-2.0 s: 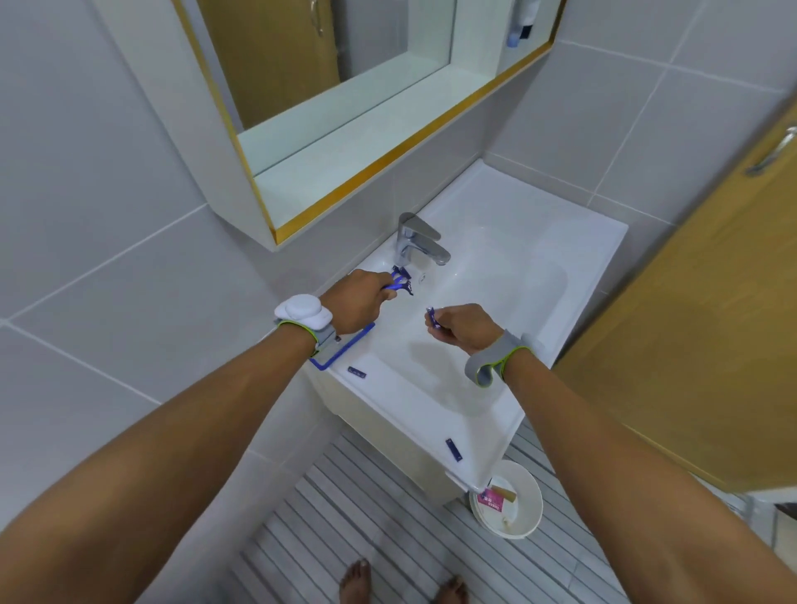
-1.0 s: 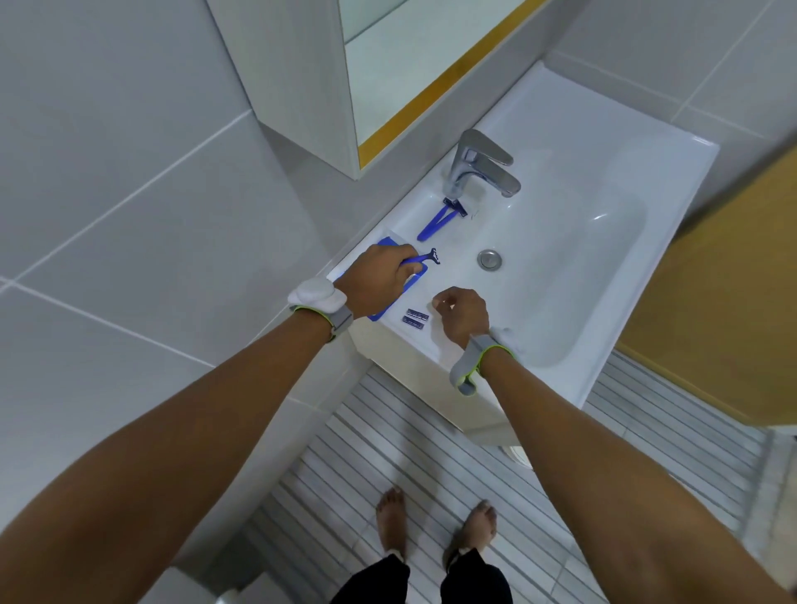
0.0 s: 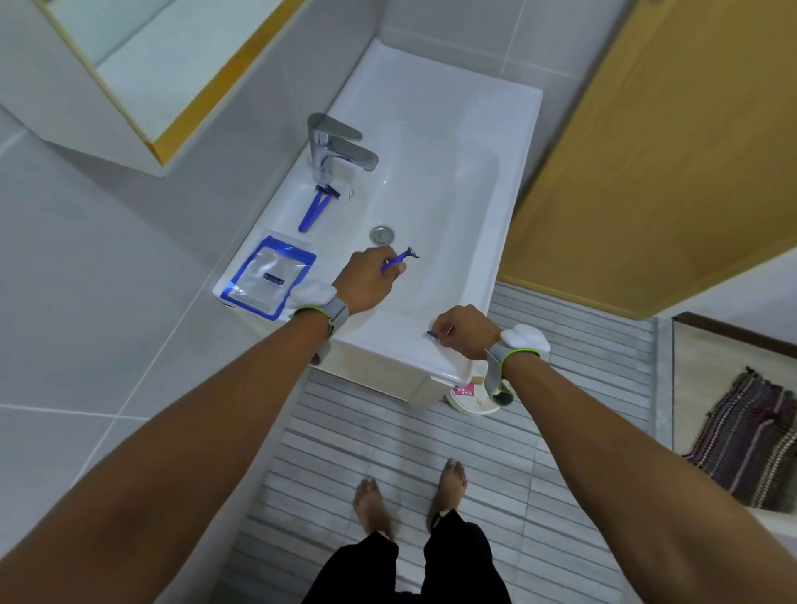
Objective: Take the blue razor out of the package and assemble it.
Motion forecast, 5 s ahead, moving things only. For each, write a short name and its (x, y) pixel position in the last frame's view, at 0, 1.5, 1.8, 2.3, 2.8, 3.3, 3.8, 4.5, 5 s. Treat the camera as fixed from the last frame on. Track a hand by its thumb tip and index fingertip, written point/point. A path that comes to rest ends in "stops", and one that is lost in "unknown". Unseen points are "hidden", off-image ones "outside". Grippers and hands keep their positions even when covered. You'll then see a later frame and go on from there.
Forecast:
blue razor handle: (395, 260) (455, 86) (446, 83) (450, 90) (462, 73) (458, 75) (449, 82) (436, 81) (431, 94)
razor blade cartridge: (433, 334) (488, 91) (475, 84) (472, 92) (483, 73) (477, 79) (467, 88) (458, 91) (450, 99)
left hand: (404, 267)/(394, 275) (470, 74)/(460, 83) (458, 73)/(449, 86) (457, 80)/(442, 106) (469, 64)/(446, 95) (466, 62)/(449, 83) (457, 71)/(444, 88) (443, 68)/(438, 69) (437, 81)/(423, 102)
right hand: (444, 339)/(437, 336) (492, 85)/(479, 75) (482, 72)/(467, 63) (476, 76)/(464, 72) (489, 63)/(477, 54) (486, 67)/(474, 59) (478, 71)/(462, 67) (469, 79)/(454, 75) (458, 82)/(445, 78)

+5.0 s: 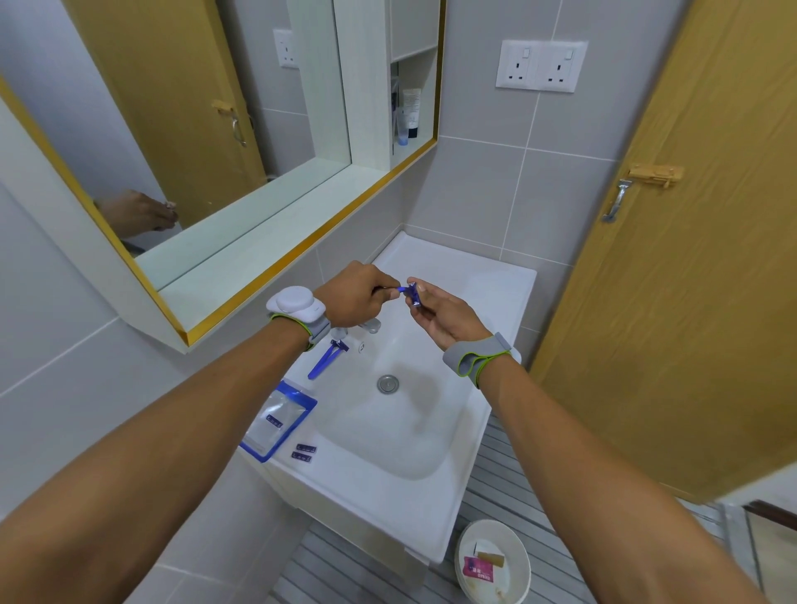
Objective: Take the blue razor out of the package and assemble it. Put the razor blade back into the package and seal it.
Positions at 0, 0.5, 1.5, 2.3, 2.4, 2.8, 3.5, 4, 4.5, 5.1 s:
blue razor handle: (402, 290) (398, 297) (316, 343) (315, 359) stops
blue-edged zip package: (276, 421) (276, 421) (276, 421) (276, 421) (276, 421) (274, 411) (275, 416) (290, 408) (290, 408) (279, 409)
razor blade cartridge: (415, 295) (409, 301) (325, 334) stops
razor blade cartridge: (274, 421) (274, 421) (274, 421) (274, 421) (274, 421) (274, 421) (292, 429) (310, 440) stops
left hand: (398, 287)/(392, 298) (392, 296)/(378, 312) (311, 339)/(310, 343) (302, 341)/(301, 347) (290, 351)/(290, 358) (252, 412)/(250, 404) (243, 435)/(247, 419) (294, 405)/(273, 386) (303, 423)/(270, 385) (291, 437)/(260, 397)
right hand: (418, 286)/(409, 283) (411, 293)/(404, 291) (354, 359)/(356, 355) (345, 383)/(345, 381) (341, 392)/(341, 392) (290, 416)/(290, 407) (300, 435)/(288, 429) (321, 441)/(306, 431) (329, 431)/(318, 426) (295, 409)/(294, 410)

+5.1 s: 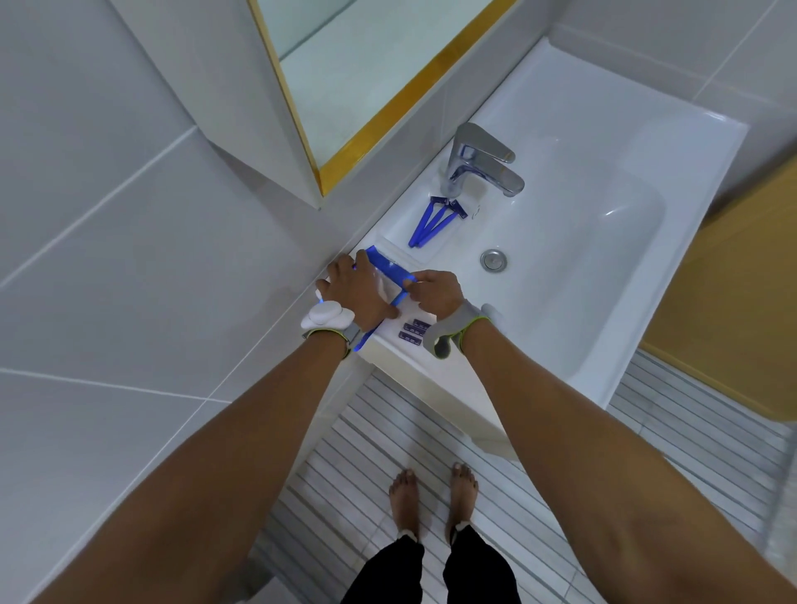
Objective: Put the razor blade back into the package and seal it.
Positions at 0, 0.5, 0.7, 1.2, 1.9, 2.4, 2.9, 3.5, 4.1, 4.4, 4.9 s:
blue-edged zip package: (386, 284) (461, 261) (521, 240) (616, 239) (653, 181) (597, 165) (531, 179) (420, 253) (413, 258) (426, 253) (502, 213)
razor blade cartridge: (421, 325) (421, 325) (421, 325) (421, 325) (421, 325) (421, 325) (421, 325) (421, 325) (424, 325) (471, 282) (521, 194)
left hand: (399, 317)/(361, 265) (468, 306)/(449, 229) (530, 292)/(518, 203) (669, 155)/(614, 208) (615, 157)/(607, 179) (627, 229)/(605, 74) (539, 228)/(518, 136) (435, 280)/(410, 228) (427, 286)/(403, 233) (439, 288)/(417, 229) (520, 251)/(501, 180)
right hand: (404, 286)/(404, 287) (488, 246)/(482, 251) (550, 231)/(541, 234) (663, 223)/(641, 230) (678, 179)/(670, 175) (645, 142)/(634, 152) (571, 171)/(571, 180) (450, 336)/(454, 320) (439, 329)/(436, 326) (487, 293)/(480, 291) (543, 199)/(521, 179)

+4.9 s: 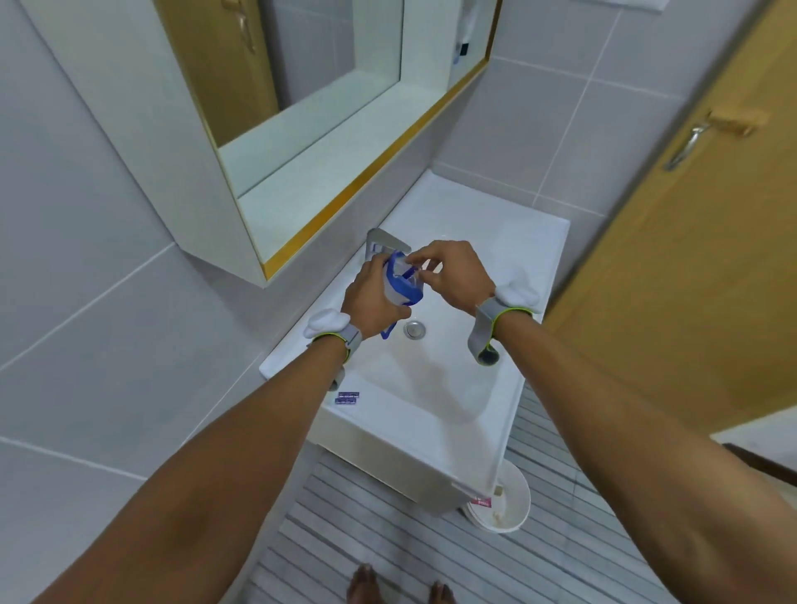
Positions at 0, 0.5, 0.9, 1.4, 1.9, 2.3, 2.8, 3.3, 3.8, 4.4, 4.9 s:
blue-edged zip package: (400, 285) (354, 310) (343, 317) (349, 311) (376, 277) (353, 296) (347, 311) (400, 266) (458, 190) (484, 203) (523, 135)
razor blade cartridge: (349, 395) (349, 395) (349, 393) (374, 355) hidden hidden hidden hidden hidden hidden hidden
razor blade cartridge: (345, 401) (345, 401) (345, 401) (345, 401) (345, 401) (345, 401) (344, 401) (439, 277) (468, 168) hidden hidden
left hand: (416, 311)/(396, 263) (369, 336)/(347, 289) (357, 340)/(333, 294) (363, 337)/(338, 288) (394, 300)/(371, 255) (370, 318)/(344, 275) (362, 335)/(338, 292) (413, 295)/(394, 253) (477, 218)/(446, 162) (467, 189)/(455, 184) (536, 73)/(521, 82)
right hand: (423, 273)/(408, 262) (410, 346)/(409, 339) (356, 399)/(350, 389) (383, 360)/(381, 357) (380, 264)/(375, 257) (400, 301)/(404, 301) (351, 408)/(349, 400) (453, 279)/(448, 278) (472, 165)/(469, 160) (506, 152)/(506, 149) (559, 85)/(575, 63)

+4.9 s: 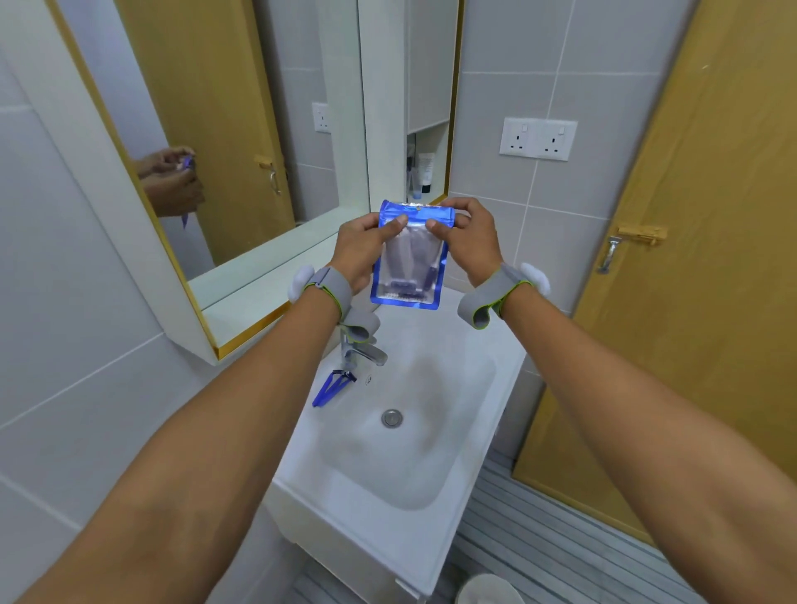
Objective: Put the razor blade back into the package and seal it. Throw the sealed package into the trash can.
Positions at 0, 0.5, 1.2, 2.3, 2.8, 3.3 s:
blue-edged zip package: (411, 255) (418, 255) (418, 254) (527, 434) (557, 544) (507, 599)
left hand: (407, 218)/(405, 222) (422, 218)/(416, 220) (406, 215)/(404, 223) (510, 408)/(508, 412) unknown
right hand: (430, 224)/(443, 210) (435, 222)/(456, 207) (428, 215)/(445, 205) (554, 420)/(559, 425) (580, 542)/(583, 546) (524, 602)/(526, 603)

